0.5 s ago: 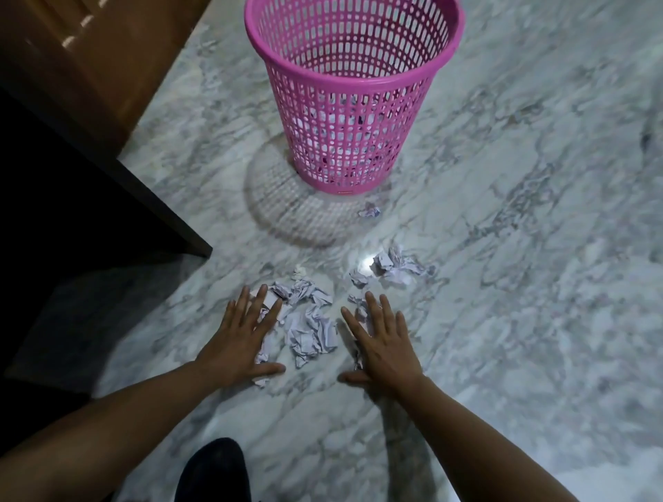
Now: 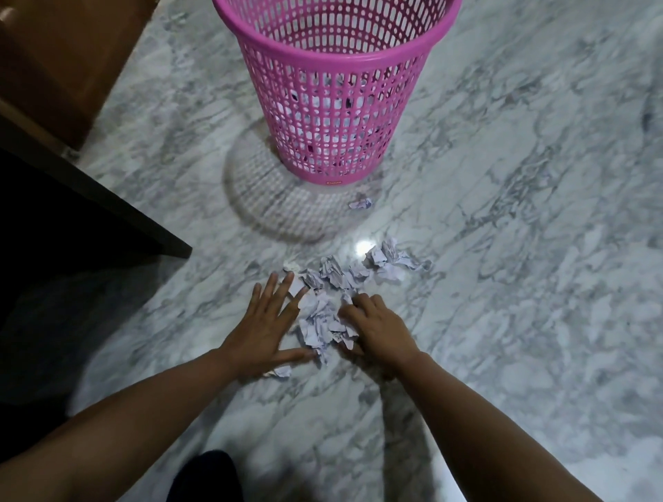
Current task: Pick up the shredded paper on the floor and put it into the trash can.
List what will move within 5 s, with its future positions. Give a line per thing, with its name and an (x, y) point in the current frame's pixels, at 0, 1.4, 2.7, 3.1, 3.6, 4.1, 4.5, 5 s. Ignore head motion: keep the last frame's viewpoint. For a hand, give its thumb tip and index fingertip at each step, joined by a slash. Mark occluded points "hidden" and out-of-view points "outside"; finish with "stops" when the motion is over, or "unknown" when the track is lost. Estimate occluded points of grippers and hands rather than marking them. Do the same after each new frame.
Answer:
bunch of crumpled paper scraps: (313, 323) (299, 315) hidden hidden hidden hidden hidden hidden
bunch of crumpled paper scraps: (344, 327) (359, 330) hidden hidden hidden hidden hidden hidden
bunch of crumpled paper scraps: (326, 275) (326, 275) (326, 275) (326, 275) (333, 276) (336, 280) (334, 270) (320, 135)
bunch of crumpled paper scraps: (388, 259) (388, 259) (388, 259) (388, 259) (362, 273) (362, 273) (368, 292) (464, 131)
left hand: (314, 353)/(303, 288) (305, 324)/(308, 305) outside (311, 326)/(332, 246) (328, 331)/(338, 258) (339, 286)/(339, 266) (336, 274)/(329, 270) (321, 143)/(318, 142)
right hand: (342, 343)/(345, 315) (352, 331)/(355, 331) outside (396, 245)/(415, 208) (352, 302)/(366, 286) (347, 292)/(359, 261) (360, 295)/(370, 289) (438, 127)/(454, 154)

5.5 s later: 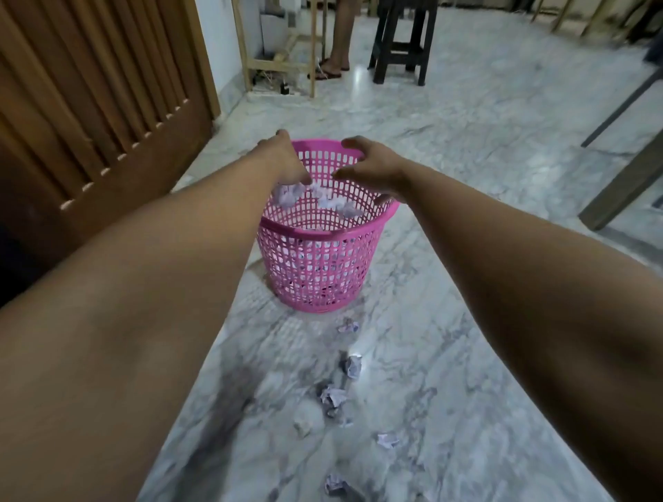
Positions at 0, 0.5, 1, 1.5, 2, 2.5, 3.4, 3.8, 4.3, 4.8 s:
small bunch of crumpled paper scraps: (337, 484) (337, 484) outside (347, 489) (337, 446) (334, 425) (328, 390) (314, 370) hidden hidden
small bunch of crumpled paper scraps: outside outside (402, 489) (395, 429) (398, 455) (334, 420) (359, 360) (346, 340) (365, 365) (393, 178)
left hand: (310, 180)/(284, 146) outside/(351, 445) outside/(364, 459) (348, 501)/(356, 460) (340, 469)/(343, 470) (312, 436)/(305, 415) (332, 386)/(326, 380) (318, 368)/(314, 361) (322, 378)/(318, 382) (316, 150)/(324, 157)
right hand: (337, 175)/(345, 147) (404, 449)/(404, 422) (401, 495)/(403, 491) (377, 441)/(395, 422) (402, 461)/(407, 466) (324, 433)/(337, 411) (352, 365)/(363, 358) (351, 347)/(350, 331) (353, 348)/(374, 369) (368, 156)/(388, 186)

